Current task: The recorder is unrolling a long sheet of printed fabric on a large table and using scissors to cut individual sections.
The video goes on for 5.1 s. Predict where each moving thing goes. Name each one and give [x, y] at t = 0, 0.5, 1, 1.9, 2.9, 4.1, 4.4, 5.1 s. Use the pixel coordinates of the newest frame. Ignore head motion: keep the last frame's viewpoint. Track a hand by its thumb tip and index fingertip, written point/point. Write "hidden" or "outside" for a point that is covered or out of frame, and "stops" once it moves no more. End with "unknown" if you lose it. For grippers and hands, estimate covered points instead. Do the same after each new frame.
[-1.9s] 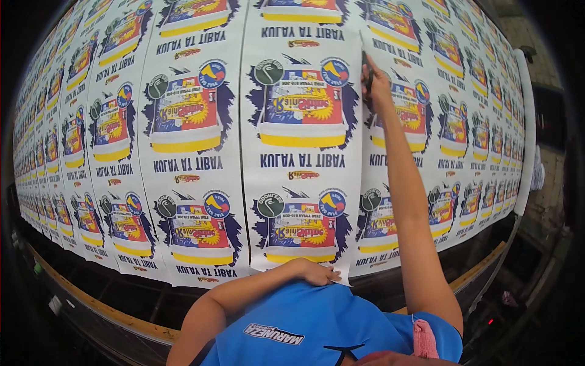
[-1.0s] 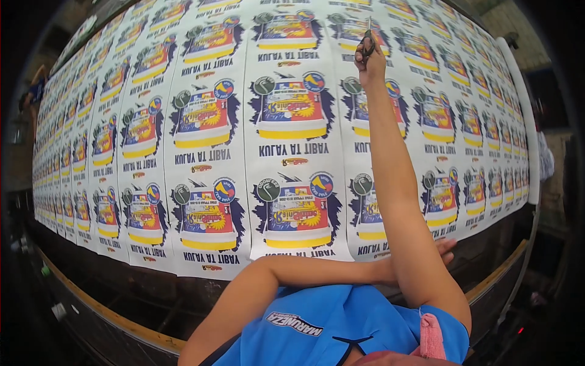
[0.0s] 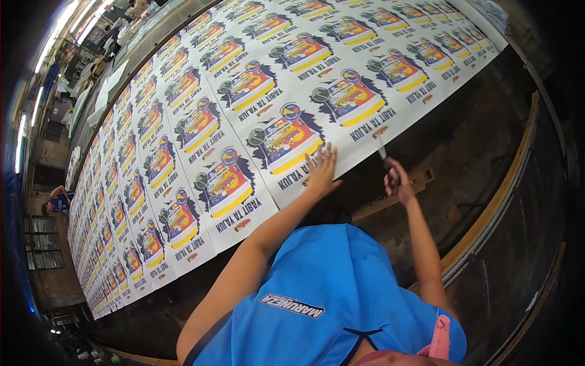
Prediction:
black-handled scissors: [388, 165] [361, 166] [355, 154] [299, 86] [247, 29] [421, 140] [421, 128] [416, 128]
left hand: [336, 174]/[333, 149] [327, 174]/[334, 149] [327, 175]/[339, 151] [330, 164]/[342, 158] [335, 161]/[349, 160] [346, 168]/[322, 145] [394, 140]/[375, 111] [395, 131]/[393, 108]
right hand: [395, 166]/[388, 158] [364, 173]/[358, 161] [355, 157]/[348, 144] [298, 87]/[294, 79] [246, 29]/[242, 28] [425, 140]/[420, 136] [431, 134]/[417, 127] [418, 132]/[410, 119]

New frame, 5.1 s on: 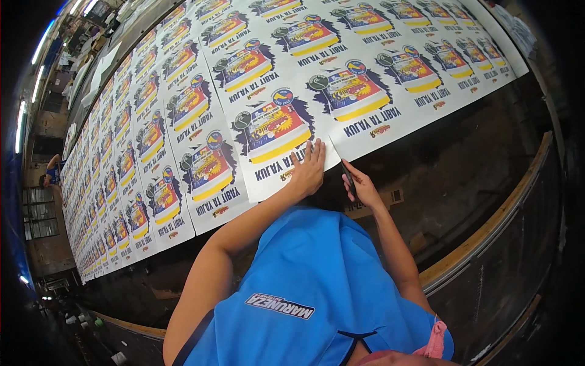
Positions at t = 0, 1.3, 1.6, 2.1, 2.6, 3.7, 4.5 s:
black-handled scissors: [346, 172] [283, 49] [268, 26] [261, 13] [423, 71] [419, 153] [413, 127]
left hand: [318, 171]/[322, 144] [316, 152]/[328, 155] [311, 147]/[324, 161] [313, 143]/[326, 154] [328, 161]/[310, 138] [393, 146]/[391, 108] [390, 138]/[399, 115]
right hand: [347, 178]/[342, 160] [281, 48]/[278, 43] [264, 25]/[262, 22] [260, 14]/[258, 11] [422, 70]/[423, 63] [423, 154]/[414, 150] [415, 130]/[408, 115]

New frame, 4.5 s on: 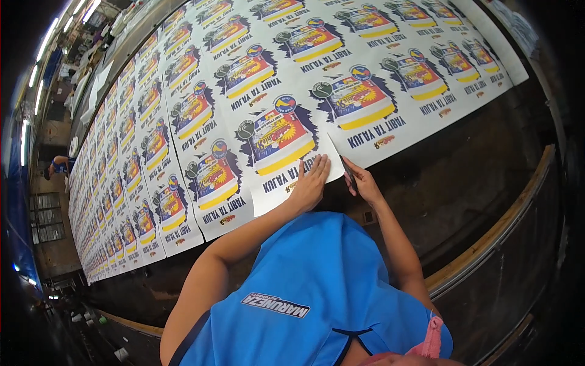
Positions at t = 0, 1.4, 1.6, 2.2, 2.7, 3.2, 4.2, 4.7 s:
black-handled scissors: [347, 172] [273, 33] [263, 18] [332, 43] [456, 135] [421, 152] [420, 145] [425, 137]
left hand: [317, 186]/[328, 161] [329, 167]/[341, 173] [330, 168]/[345, 171] [330, 149]/[331, 142] [387, 160]/[384, 126] [392, 155]/[398, 124] [392, 146]/[404, 123] [392, 145]/[402, 124]
right hand: [348, 176]/[343, 158] [274, 32]/[269, 30] [261, 17]/[258, 16] [333, 43]/[330, 36] [456, 133]/[457, 129] [423, 161]/[418, 153] [418, 147]/[413, 132] [429, 144]/[420, 133]

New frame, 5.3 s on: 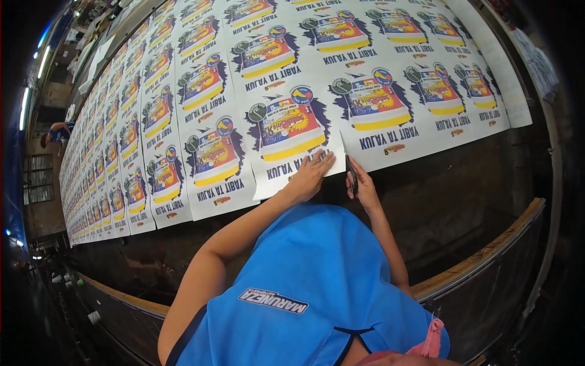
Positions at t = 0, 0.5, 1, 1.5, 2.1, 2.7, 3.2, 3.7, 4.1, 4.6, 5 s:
black-handled scissors: [352, 172] [347, 144] [325, 86] [302, 31] outside [448, 91] [449, 168] [424, 166] [426, 166] [423, 140] [411, 104]
left hand: [316, 179]/[333, 157] [317, 178]/[333, 158] [318, 176]/[334, 163] [328, 172]/[340, 173] [334, 156]/[340, 169] [339, 158]/[322, 129] [350, 147]/[336, 119] [396, 162]/[403, 133] [392, 157]/[406, 135] [396, 157]/[411, 134] [397, 157]/[412, 136]
right hand: [349, 175]/[349, 158] [344, 141]/[341, 127] [320, 86]/[319, 76] [300, 29]/[298, 25] outside [447, 90]/[449, 84] [449, 177]/[450, 164] [425, 171]/[419, 158] [425, 173]/[423, 157] [424, 141]/[420, 127] [409, 103]/[405, 92]

